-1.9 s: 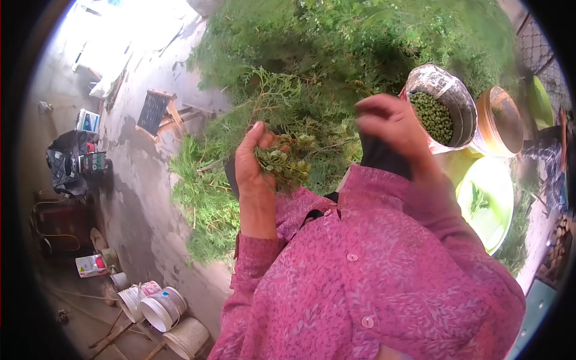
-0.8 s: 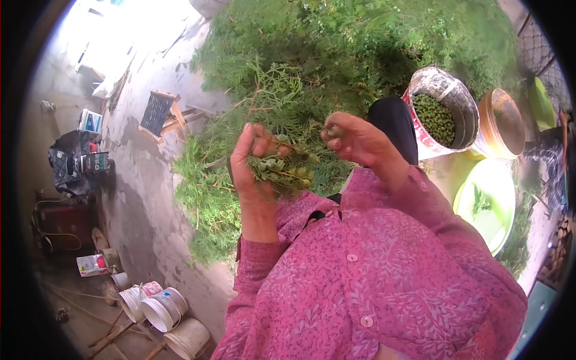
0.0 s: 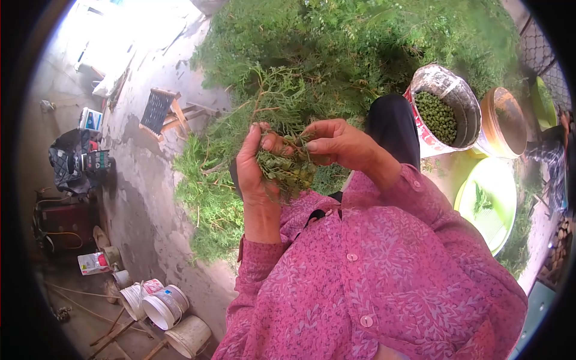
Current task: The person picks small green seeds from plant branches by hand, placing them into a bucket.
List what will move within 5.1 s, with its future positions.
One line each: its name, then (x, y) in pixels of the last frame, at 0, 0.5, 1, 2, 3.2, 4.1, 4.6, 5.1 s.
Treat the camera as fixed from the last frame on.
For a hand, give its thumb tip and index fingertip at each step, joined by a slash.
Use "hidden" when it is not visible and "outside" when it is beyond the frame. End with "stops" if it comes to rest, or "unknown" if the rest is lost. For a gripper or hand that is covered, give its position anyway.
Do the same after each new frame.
green cypress sprig with seeds: (270, 133) (268, 126) (277, 125) (276, 123) (286, 132) (266, 118) stops
left hand: (252, 125)/(262, 126) (252, 124)/(264, 128) (266, 125)/(278, 128) (256, 126)/(269, 126) (259, 121)/(271, 127) (241, 111)/(259, 102) (272, 127)/(277, 113) (283, 132)/(279, 116)
right hand: (310, 143)/(305, 143) (319, 129)/(315, 128) (304, 144)/(296, 138) (312, 140)/(303, 148) (331, 149)/(328, 150) (397, 95)/(392, 87) (306, 139)/(301, 127) (306, 138)/(303, 132)

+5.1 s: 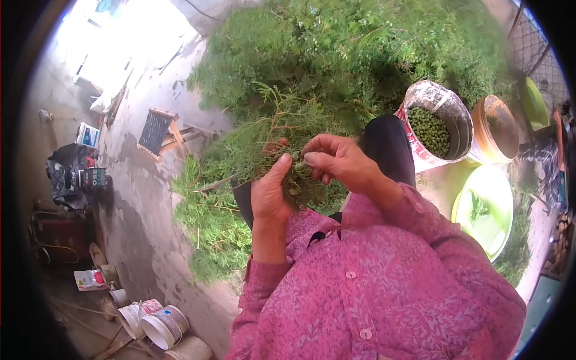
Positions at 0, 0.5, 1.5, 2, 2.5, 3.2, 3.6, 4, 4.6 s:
green cypress sprig with seeds: (272, 142) (279, 143) (292, 142) (270, 155) (279, 153) (278, 146) (283, 149) (280, 153) (277, 152)
left hand: (287, 157)/(282, 142) (292, 160)/(288, 149) (302, 153)/(288, 142) (246, 142)/(252, 139) (254, 135)/(261, 134) (283, 148)/(274, 134) (281, 150)/(282, 154) (275, 151)/(273, 152) (273, 147)/(272, 151)
right hand: (308, 163)/(305, 157) (305, 164)/(302, 154) (312, 172)/(311, 159) (408, 99)/(414, 99) (366, 146)/(360, 131) (320, 162)/(314, 166) (327, 151)/(320, 168) (323, 159)/(317, 169) (335, 165)/(325, 165)

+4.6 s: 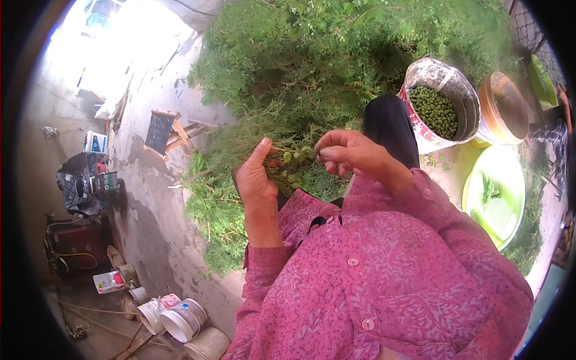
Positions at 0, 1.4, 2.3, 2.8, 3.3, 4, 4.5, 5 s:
green cypress sprig with seeds: (268, 144) (263, 141) (263, 147) (270, 143) (268, 144) (267, 146) (259, 154) (255, 155)
left hand: (263, 140)/(263, 143) (265, 134)/(260, 134) (254, 137)/(253, 141) (255, 130)/(259, 131) (255, 136)/(269, 129) (264, 138)/(285, 126) (259, 143)/(279, 140) (235, 143)/(246, 147)
right hand: (325, 154)/(316, 154) (309, 162)/(308, 169) (363, 117)/(357, 119) (340, 152)/(335, 140) (302, 175)/(304, 167) (297, 169)/(293, 156) (303, 186)/(299, 185) (298, 180)/(295, 171)

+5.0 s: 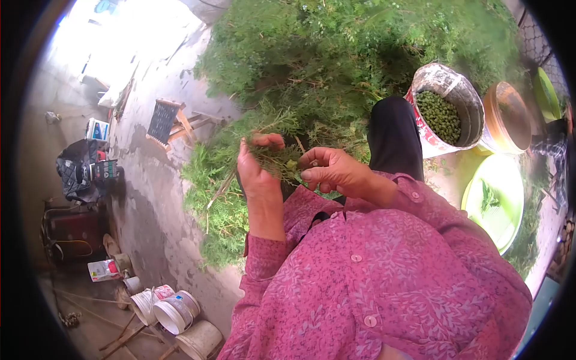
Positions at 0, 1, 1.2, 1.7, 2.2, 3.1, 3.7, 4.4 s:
green cypress sprig with seeds: (259, 148) (253, 148) (258, 142) (194, 165) (213, 189) (213, 189) (213, 189) hidden
left hand: (242, 134)/(253, 139) (231, 133)/(250, 133) (239, 132)/(259, 132) (183, 162)/(198, 162) (212, 195)/(215, 195) (264, 48)/(273, 49) (251, 52)/(262, 49) (251, 50)/(266, 47)
right hand: (305, 175)/(301, 166) (301, 165)/(298, 165) (296, 181)/(302, 185) (424, 83)/(421, 80) (430, 104)/(433, 101) (328, 122)/(331, 113) (324, 176)/(329, 173) (356, 134)/(357, 133)

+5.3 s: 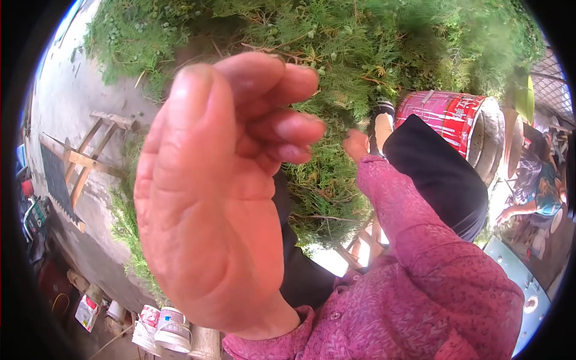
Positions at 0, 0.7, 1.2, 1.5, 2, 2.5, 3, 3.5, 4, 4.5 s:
small cluster of green seeds: hidden hidden hidden hidden hidden hidden hidden hidden (341, 132) (395, 142)
left hand: (174, 104)/(295, 40) (151, 124)/(253, 61) (168, 119)/(265, 59) (145, 123)/(243, 66) (133, 137)/(232, 79) (121, 135)/(205, 89) (131, 147)/(206, 91) (126, 134)/(212, 89) (109, 129)/(185, 70) (439, 161)/(388, 95)
right hand: (346, 140)/(347, 134) (344, 131)/(349, 124) (354, 136)/(349, 132) (337, 124)/(337, 123) (339, 131)/(337, 129) (322, 123)/(324, 116) (332, 129)/(334, 125) (331, 125)/(333, 122) (334, 122)/(336, 120) (399, 152)/(377, 123)

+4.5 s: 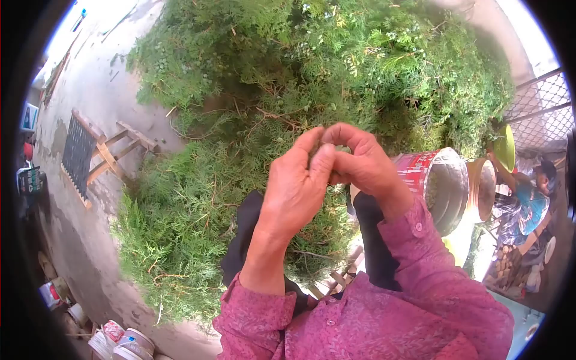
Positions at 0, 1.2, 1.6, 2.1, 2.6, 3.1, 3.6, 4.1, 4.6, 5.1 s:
forked cypress branch with brown stem: (297, 124) (297, 124) (297, 124) (297, 124) (297, 124) (297, 124) (297, 124) (297, 124) (286, 121) (305, 108)
small cluster of green seeds: (324, 149) (362, 137) (360, 137) (382, 126) (360, 139) (390, 114) hidden hidden hidden hidden
left hand: (335, 148)/(324, 133) (360, 136)/(357, 143) (358, 139)/(355, 138) (363, 141)/(358, 141) (357, 130)/(354, 139) (373, 245)/(375, 224) (358, 218)/(358, 212) (349, 204)/(348, 198) (315, 189)/(314, 184) (316, 193)/(315, 191)
right hand: (325, 152)/(319, 145) (362, 118)/(353, 119) (362, 122)/(354, 130) (381, 107)/(374, 114) (365, 132)/(359, 136) (389, 102)/(383, 101) (450, 172)/(454, 165) (342, 137)/(346, 128) (285, 130)/(284, 119) (316, 119)/(316, 117)

